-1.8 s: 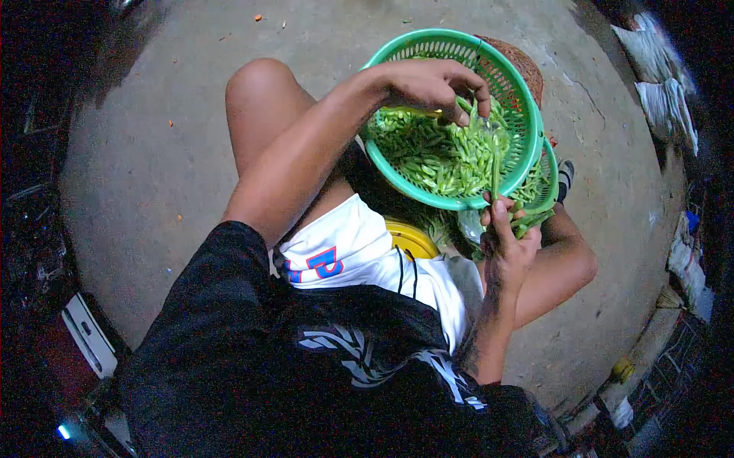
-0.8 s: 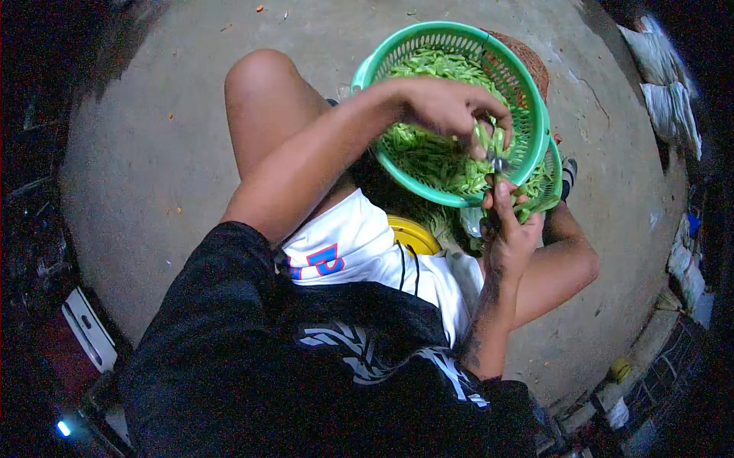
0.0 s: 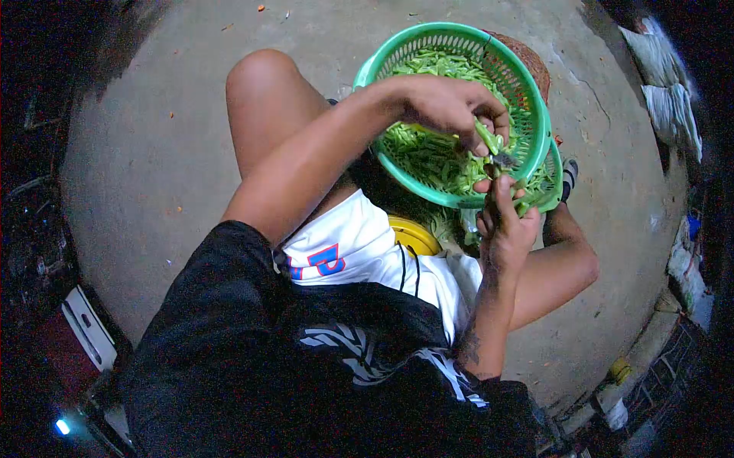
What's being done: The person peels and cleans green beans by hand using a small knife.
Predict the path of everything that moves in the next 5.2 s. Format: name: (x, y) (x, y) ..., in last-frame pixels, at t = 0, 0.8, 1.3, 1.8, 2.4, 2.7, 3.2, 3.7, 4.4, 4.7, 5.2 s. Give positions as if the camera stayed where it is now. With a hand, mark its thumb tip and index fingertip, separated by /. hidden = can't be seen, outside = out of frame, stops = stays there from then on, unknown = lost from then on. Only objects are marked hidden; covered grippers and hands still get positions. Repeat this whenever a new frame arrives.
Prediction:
small knife with yellow handle: (473, 149) (471, 157) (473, 152) (470, 136) (461, 119) (469, 146) (472, 130) (472, 142) (474, 148) (471, 129) (470, 135)
bunch of green beans: (510, 204) (498, 210) (496, 212) (495, 212) (486, 220) (493, 208) (495, 215) (497, 219) (503, 219) (502, 219) (497, 208)
left hand: (481, 159)/(499, 145) (480, 169)/(505, 149) (473, 162)/(497, 148) (478, 148)/(503, 137) (466, 125)/(496, 108) (473, 155)/(498, 144) (477, 137)/(504, 130) (476, 150)/(499, 142) (485, 163)/(505, 149) (480, 146)/(502, 132) (481, 146)/(499, 133)
right hand: (503, 179)/(494, 176) (511, 178)/(497, 171) (515, 180)/(499, 170) (512, 180)/(502, 172) (513, 173)/(494, 152) (493, 173)/(481, 169) (511, 183)/(489, 178) (511, 188)/(498, 190) (514, 184)/(502, 185) (512, 185)/(503, 184) (496, 172)/(484, 172)

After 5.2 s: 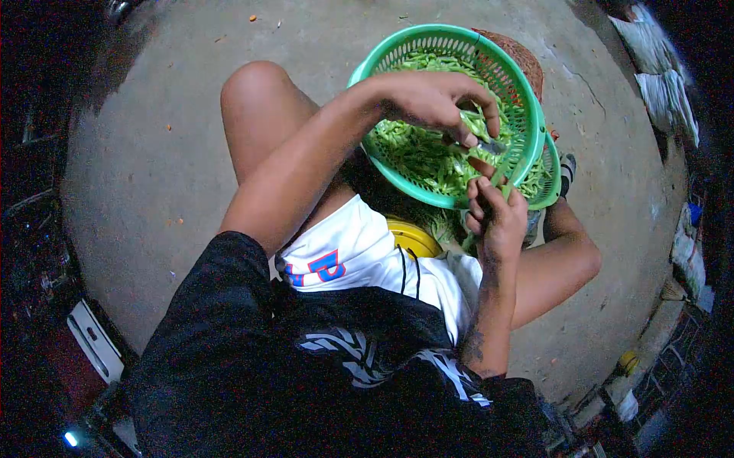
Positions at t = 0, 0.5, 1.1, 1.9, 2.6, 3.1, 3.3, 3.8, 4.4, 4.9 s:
small knife with yellow handle: (461, 136) (463, 129) (455, 120) (460, 127) (461, 120) (463, 165) (456, 113) (449, 103) (461, 125) (464, 140)
bunch of green beans: (492, 207) (487, 207) (499, 220) (499, 218) (496, 219) (497, 216) (511, 193) (495, 150) (506, 184) (513, 194)
left hand: (473, 147)/(490, 133) (479, 143)/(498, 132) (468, 132)/(488, 120) (470, 140)/(490, 129) (472, 132)/(497, 123) (470, 170)/(492, 158) (466, 128)/(483, 117) (460, 110)/(479, 91) (471, 136)/(487, 116) (474, 149)/(497, 127)
right hand: (489, 171)/(478, 172) (506, 181)/(479, 176) (502, 188)/(494, 190) (503, 181)/(502, 186) (505, 183)/(496, 181) (503, 185)/(500, 181) (494, 168)/(492, 170) (488, 151)/(493, 146) (493, 173)/(489, 175) (497, 181)/(491, 183)

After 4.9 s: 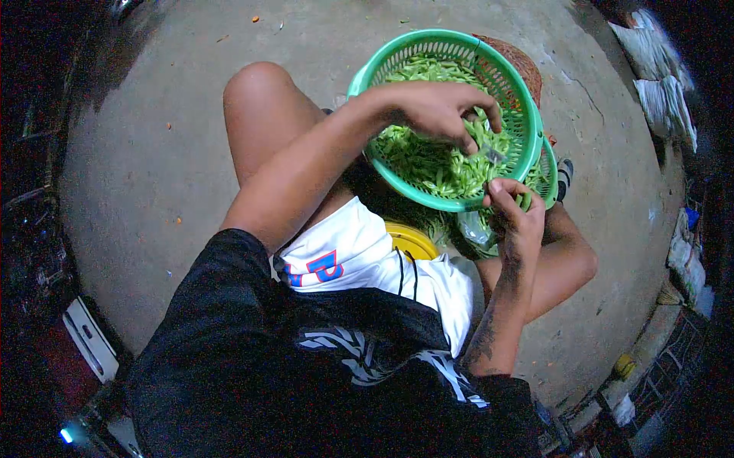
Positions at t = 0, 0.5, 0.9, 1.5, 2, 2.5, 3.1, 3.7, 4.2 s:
small knife with yellow handle: (463, 143) (454, 118) (457, 120) (462, 160) (461, 139) (459, 108) (467, 119) (459, 113) (467, 149)
bunch of green beans: (510, 197) (511, 200) (512, 200) (509, 194) (509, 189) (484, 164) (499, 191) (500, 200) (497, 206)
left hand: (473, 152)/(495, 131) (464, 129)/(479, 119) (470, 135)/(485, 120) (467, 170)/(491, 157) (467, 153)/(489, 146) (468, 118)/(485, 103) (478, 128)/(491, 112) (463, 124)/(485, 110) (469, 155)/(497, 147)
right hand: (495, 184)/(489, 186) (499, 188)/(492, 191) (500, 187)/(494, 189) (497, 180)/(490, 180) (498, 172)/(491, 170) (501, 145)/(483, 128) (518, 178)/(497, 176) (511, 199)/(501, 197) (508, 190)/(500, 187)

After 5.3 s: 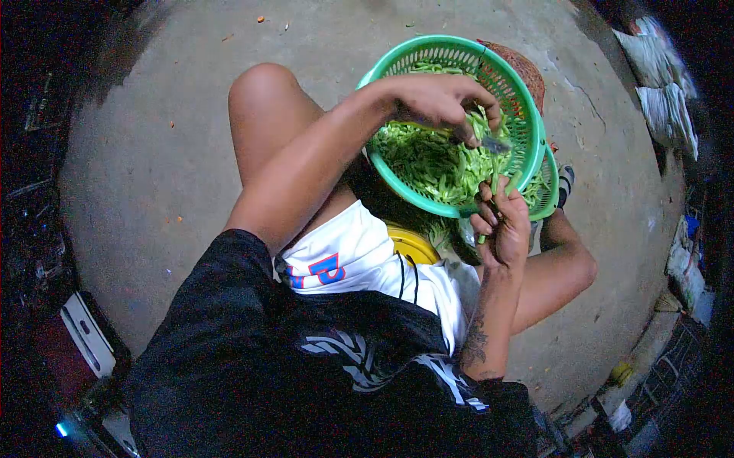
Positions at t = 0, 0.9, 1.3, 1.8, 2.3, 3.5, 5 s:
small knife with yellow handle: (466, 136) (468, 162) (467, 162) (466, 147) (467, 146) (472, 156) (460, 127)
bunch of green beans: (494, 202) (493, 207) (492, 204) (492, 203) (485, 184) (492, 203) (492, 202)
left hand: (469, 146)/(492, 131) (472, 167)/(497, 152) (475, 170)/(496, 159) (472, 160)/(490, 150) (472, 158)/(493, 145) (477, 167)/(498, 153) (473, 141)/(491, 126)
right hand: (502, 185)/(495, 179) (501, 183)/(494, 178) (499, 180)/(494, 176) (500, 180)/(494, 173) (493, 172)/(476, 175) (500, 194)/(496, 188) (502, 191)/(500, 182)

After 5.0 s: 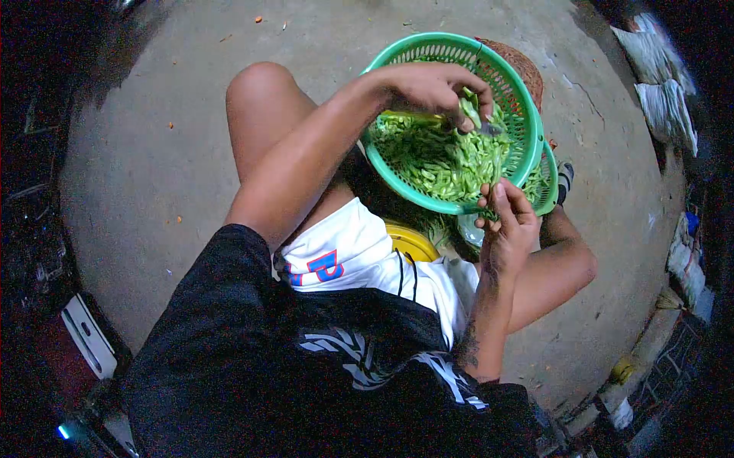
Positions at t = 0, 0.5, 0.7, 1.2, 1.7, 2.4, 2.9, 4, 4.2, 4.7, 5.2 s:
small knife with yellow handle: (456, 123) (456, 121) (463, 150) (461, 140) (462, 132) (459, 120) (461, 130) (477, 152) (490, 145) (525, 97) (504, 115)
bunch of green beans: (490, 198) (486, 192) (491, 188) (487, 195) (491, 189) (492, 178) (495, 174) hidden hidden hidden hidden
left hand: (469, 137)/(487, 121) (465, 132)/(479, 120) (476, 165)/(497, 148) (473, 151)/(491, 137) (472, 150)/(490, 138) (475, 135)/(488, 118) (474, 143)/(492, 130) (487, 111)/(491, 95) (479, 105)/(494, 93) (517, 110)/(523, 89) (496, 114)/(515, 110)
right hand: (499, 186)/(497, 178) (497, 179)/(493, 171) (501, 179)/(497, 172) (499, 185)/(492, 179) (500, 181)/(492, 176) (501, 182)/(491, 175) (502, 180)/(492, 173) (537, 152)/(528, 161) (547, 139)/(535, 144) (600, 107)/(587, 114) (511, 151)/(515, 127)

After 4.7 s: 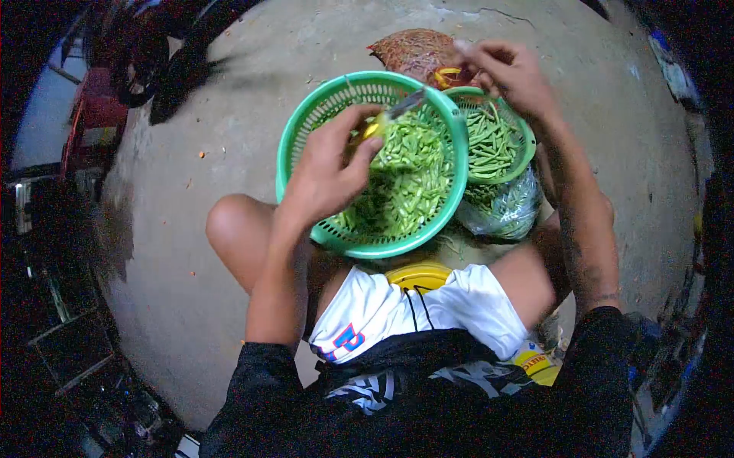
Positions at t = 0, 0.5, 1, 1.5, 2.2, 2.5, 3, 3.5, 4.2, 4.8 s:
small knife with yellow handle: (381, 120) (389, 140) (378, 140) (375, 152) (382, 156) (360, 141) (317, 127) (324, 123) (343, 151) (376, 180)
bunch of green beans: hidden hidden (453, 133) (487, 112) (502, 130) (517, 114) (382, 126) (374, 156) (424, 191) (459, 208)
left hand: (381, 140)/(376, 113) (380, 147)/(398, 124) (373, 149)/(389, 123) (368, 158)/(390, 134) (389, 161)/(379, 154) (378, 153)/(359, 135) (293, 101)/(321, 105) (371, 127)/(361, 128) (351, 129)/(368, 127) (392, 185)/(397, 159)
right hand: (459, 50)/(460, 66) (461, 129)/(449, 104) (469, 152)/(467, 143) (478, 114)/(480, 111) (500, 107)/(496, 110) (516, 81)/(512, 92) (362, 100)/(362, 109) (370, 196)/(379, 186) (429, 185)/(417, 190) (455, 206)/(449, 207)

